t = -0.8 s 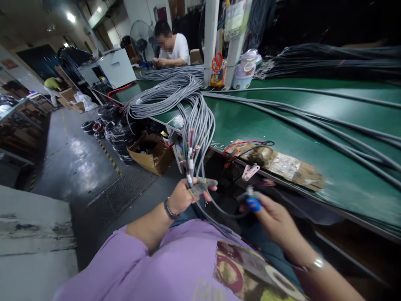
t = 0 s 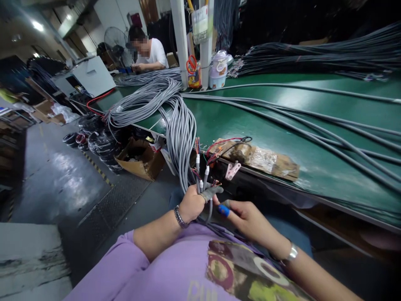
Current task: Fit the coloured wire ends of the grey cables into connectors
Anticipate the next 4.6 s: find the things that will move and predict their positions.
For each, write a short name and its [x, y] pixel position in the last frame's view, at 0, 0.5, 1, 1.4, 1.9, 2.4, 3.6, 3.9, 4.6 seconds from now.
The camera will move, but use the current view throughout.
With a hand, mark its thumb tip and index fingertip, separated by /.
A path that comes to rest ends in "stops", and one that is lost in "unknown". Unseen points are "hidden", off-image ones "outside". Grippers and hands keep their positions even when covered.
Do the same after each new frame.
bunch of grey cables with coloured wire ends: [201, 179] [215, 188] [211, 192] [210, 187] [201, 179] [211, 172] [210, 175] [211, 176] [207, 176]
left hand: [220, 189]/[218, 201] [229, 206]/[221, 204] [228, 211]/[218, 218] [228, 203]/[218, 212] [219, 187]/[213, 200] [233, 185]/[225, 194] [232, 183]/[226, 195] [232, 184]/[225, 195] [228, 184]/[224, 194]
right hand: [219, 209]/[226, 220] [223, 194]/[225, 200] [232, 184]/[236, 195] [220, 197]/[221, 200] [224, 194]/[226, 198] [239, 162]/[230, 174] [240, 163]/[226, 171] [238, 162]/[228, 169] [243, 163]/[230, 176]

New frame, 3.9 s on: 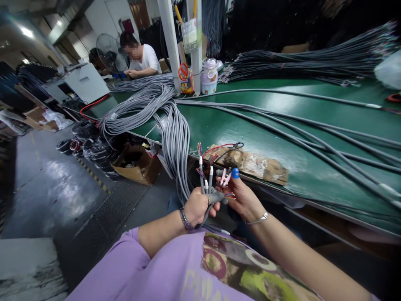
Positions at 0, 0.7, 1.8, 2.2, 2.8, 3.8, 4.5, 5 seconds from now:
bunch of grey cables with coloured wire ends: [206, 182] [202, 183] [209, 192] [200, 187] [201, 187] [201, 181] [207, 183] [203, 183]
left hand: [226, 190]/[221, 201] [223, 191]/[220, 200] [227, 205]/[218, 209] [220, 194]/[214, 203] [220, 197]/[216, 204] [223, 193]/[219, 198] [229, 192]/[225, 199] [225, 193]/[221, 201]
right hand: [231, 168]/[222, 174] [236, 169]/[225, 181] [219, 198]/[219, 199] [229, 190]/[220, 193] [216, 191]/[220, 199] [235, 168]/[223, 178] [235, 168]/[223, 178] [231, 171]/[223, 177]

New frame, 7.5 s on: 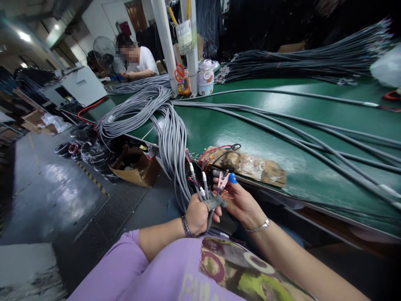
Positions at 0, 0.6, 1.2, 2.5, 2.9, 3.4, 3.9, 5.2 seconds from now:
bunch of grey cables with coloured wire ends: [201, 186] [197, 189] [199, 186] [199, 186] [197, 191] [210, 194] [197, 191] [199, 192]
left hand: [223, 196]/[221, 203] [218, 196]/[216, 203] [220, 192]/[219, 199] [219, 193]/[217, 200] [218, 198]/[216, 205] [229, 212]/[219, 213] [215, 198]/[214, 206] [218, 202]/[214, 209]
right hand: [228, 174]/[216, 181] [229, 174]/[220, 179] [228, 176]/[215, 182] [231, 174]/[216, 182] [232, 178]/[221, 186] [215, 203]/[218, 203] [224, 192]/[224, 199] [220, 194]/[218, 197]

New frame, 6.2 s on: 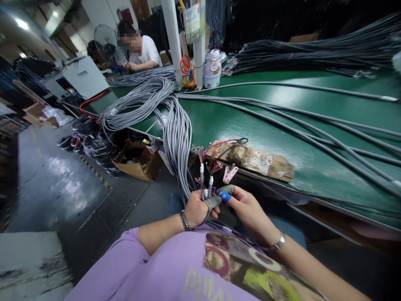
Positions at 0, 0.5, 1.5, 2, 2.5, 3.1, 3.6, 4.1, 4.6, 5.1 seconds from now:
bunch of grey cables with coloured wire ends: [206, 186] [199, 183] [201, 180] [209, 178] [206, 182] [206, 179] [205, 182] [212, 187] [212, 187] [203, 182]
left hand: [223, 196]/[217, 205] [217, 189]/[214, 197] [220, 188]/[214, 195] [231, 183]/[226, 190] [228, 190]/[223, 196] [226, 183]/[222, 190] [224, 188]/[220, 195] [228, 198]/[222, 204] [230, 200]/[222, 206] [221, 189]/[216, 195]
right hand: [219, 192]/[222, 196] [221, 194]/[223, 197] [233, 178]/[227, 186] [237, 165]/[225, 179] [241, 165]/[225, 173] [237, 166]/[227, 177] [235, 174]/[230, 181] [222, 188]/[226, 194] [227, 195]/[232, 201] [229, 191]/[227, 194]

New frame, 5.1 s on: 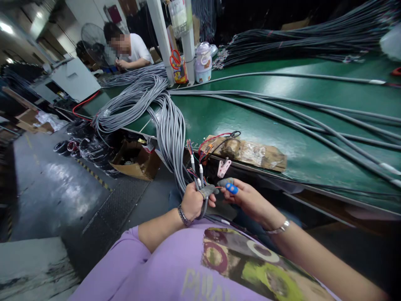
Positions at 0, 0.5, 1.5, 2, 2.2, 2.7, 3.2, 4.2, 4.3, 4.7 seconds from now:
bunch of grey cables with coloured wire ends: [198, 178] [200, 180] [196, 178] [205, 174] [206, 173] [205, 177] [204, 174] [200, 173] [201, 174] [204, 176]
left hand: [216, 183]/[212, 190] [216, 190]/[216, 196] [213, 184]/[213, 192] [227, 180]/[226, 186] [228, 180]/[228, 188] [224, 183]/[225, 191] [224, 177]/[225, 184] [219, 176]/[219, 182] [220, 177]/[220, 183] [224, 178]/[221, 185]
right hand: [224, 185]/[223, 188] [214, 181]/[218, 185] [219, 183]/[224, 188] [228, 161]/[222, 173] unknown

